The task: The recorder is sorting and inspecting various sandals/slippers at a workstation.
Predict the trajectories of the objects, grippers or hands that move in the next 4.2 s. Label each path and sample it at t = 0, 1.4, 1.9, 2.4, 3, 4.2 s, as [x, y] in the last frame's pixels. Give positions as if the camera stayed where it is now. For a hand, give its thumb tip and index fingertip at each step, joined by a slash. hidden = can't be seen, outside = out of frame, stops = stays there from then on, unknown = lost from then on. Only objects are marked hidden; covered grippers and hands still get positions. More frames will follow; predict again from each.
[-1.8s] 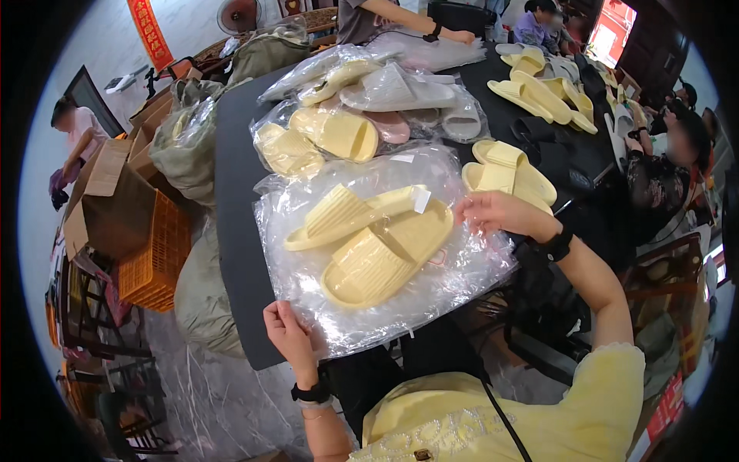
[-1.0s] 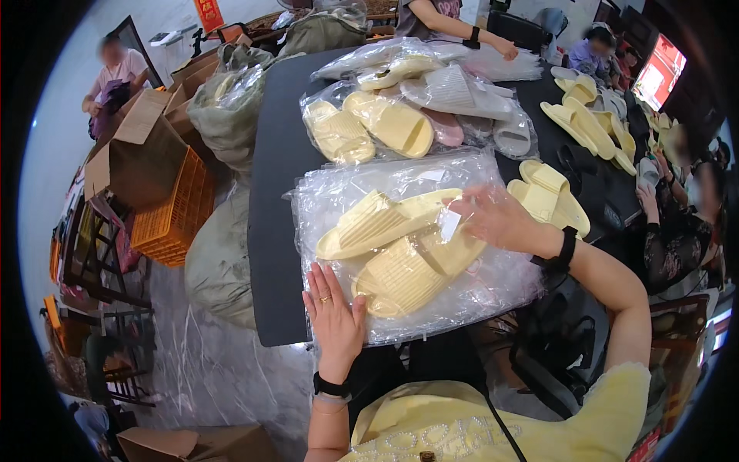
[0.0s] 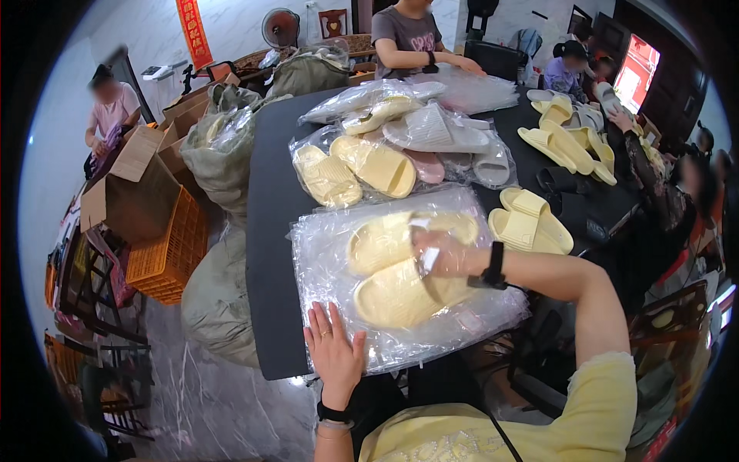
pair of yellow slippers: [413, 268] [457, 258] [459, 260] [457, 260] [465, 255] [342, 268]
clear plastic bag: [404, 283] [385, 286] [378, 285] [371, 287] [381, 286] [401, 271]
left hand: [363, 331]/[329, 306] [351, 342]/[326, 315] [295, 220]/[287, 235] [283, 221]/[275, 227] [317, 339]/[290, 321] [390, 353]/[375, 326]
right hand: [419, 266]/[415, 260] [452, 255]/[469, 252] [449, 255]/[464, 245] [449, 256]/[462, 248] [469, 246]/[472, 239] [353, 264]/[351, 259]

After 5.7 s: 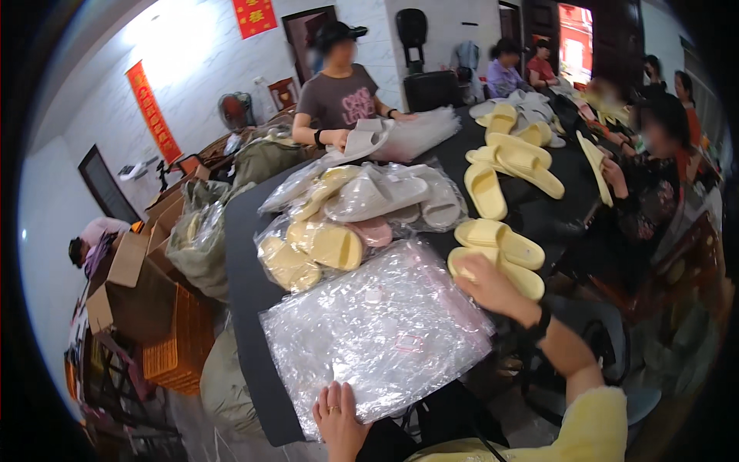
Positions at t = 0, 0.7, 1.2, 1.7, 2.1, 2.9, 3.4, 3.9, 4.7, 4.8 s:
pair of yellow slippers: [308, 252] [308, 252] [308, 252] [308, 252] [310, 248] [278, 245] [360, 321] [357, 321] [364, 330] [364, 330]
clear plastic bag: [307, 251] [307, 251] [307, 251] [307, 251] [307, 246] [288, 226] [365, 322] [357, 329] [348, 337] [348, 337]
left hand: [356, 418]/[345, 386] [388, 404]/[357, 373] [386, 406]/[353, 374] [321, 279]/[328, 285] [345, 253]/[313, 242] [249, 314]/[245, 253] [323, 395]/[301, 373] [302, 400]/[297, 395] [309, 405]/[306, 409] [308, 405]/[305, 410]
right hand: [461, 277]/[460, 258] [498, 258]/[490, 243] [387, 294]/[362, 301] [392, 301]/[376, 305] [389, 302]/[373, 305] [396, 295]/[371, 302] [391, 327]/[398, 304] [390, 330]/[397, 298] [411, 300]/[401, 298] [402, 307]/[398, 300]

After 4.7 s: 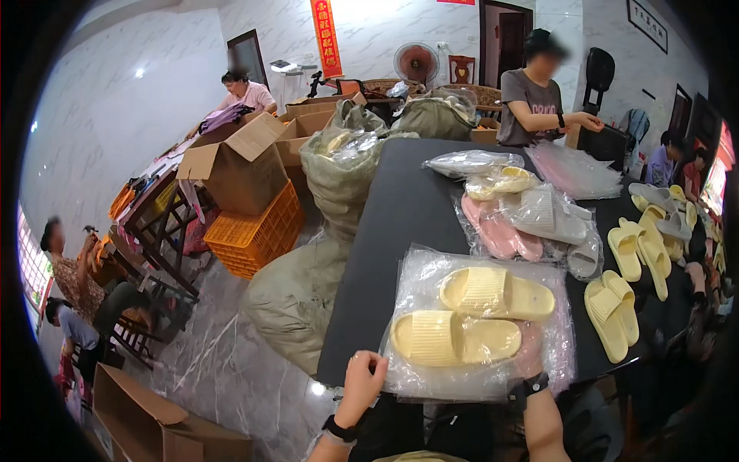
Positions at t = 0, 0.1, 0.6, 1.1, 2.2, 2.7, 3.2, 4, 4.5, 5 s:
clear plastic bag: [473, 320] [473, 320] [473, 320] [473, 320] [488, 328] [487, 331] [488, 330] [489, 330] [503, 329] [486, 330]
left hand: [382, 361]/[376, 363] [383, 361]/[376, 364] [396, 370]/[393, 358] [400, 367]/[396, 362] [427, 364]/[400, 335] [432, 364]/[404, 334] [431, 365]/[401, 335] [423, 362]/[392, 333] [423, 364]/[392, 335] [430, 366]/[404, 337]
right hand: [525, 320]/[515, 314] [517, 322]/[514, 314] [533, 321]/[522, 310] [531, 321]/[524, 308] [580, 323]/[574, 310] [565, 342]/[572, 323] [507, 398]/[522, 371] [551, 365]/[538, 363] [563, 338]/[550, 342] [540, 338]/[532, 324]

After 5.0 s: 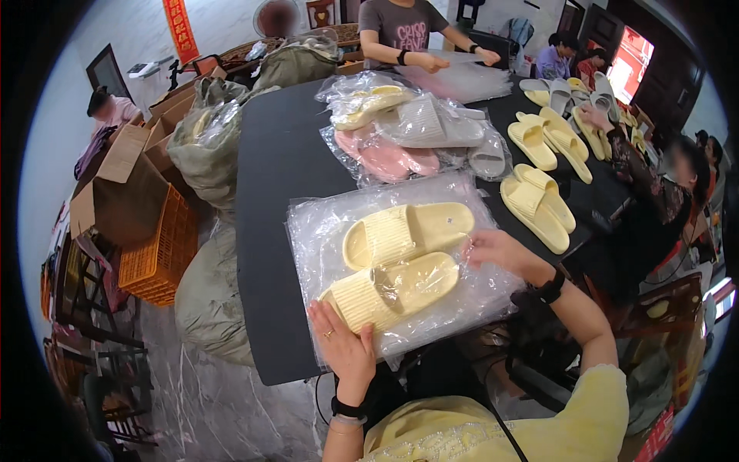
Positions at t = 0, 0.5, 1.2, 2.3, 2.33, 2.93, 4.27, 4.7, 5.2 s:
pair of yellow slippers: [398, 262] [384, 267] [537, 181] [484, 251] [479, 246] [449, 256] [452, 261] stops
clear plastic bag: [406, 266] [397, 269] [400, 261] [400, 261] [400, 261] [400, 261] [386, 270] stops
left hand: [365, 323]/[324, 302] [374, 320]/[328, 301] [400, 327]/[352, 296] [388, 327]/[342, 297] [390, 327]/[344, 297] [358, 342]/[341, 307] [294, 196]/[294, 202] [290, 216]/[285, 224] [308, 263]/[286, 234]
right hand: [471, 253]/[456, 241] [389, 279]/[385, 258] [544, 180]/[547, 178] [480, 243]/[485, 259] [482, 241]/[486, 257] [442, 250]/[452, 252] [449, 256]/[461, 256] stops

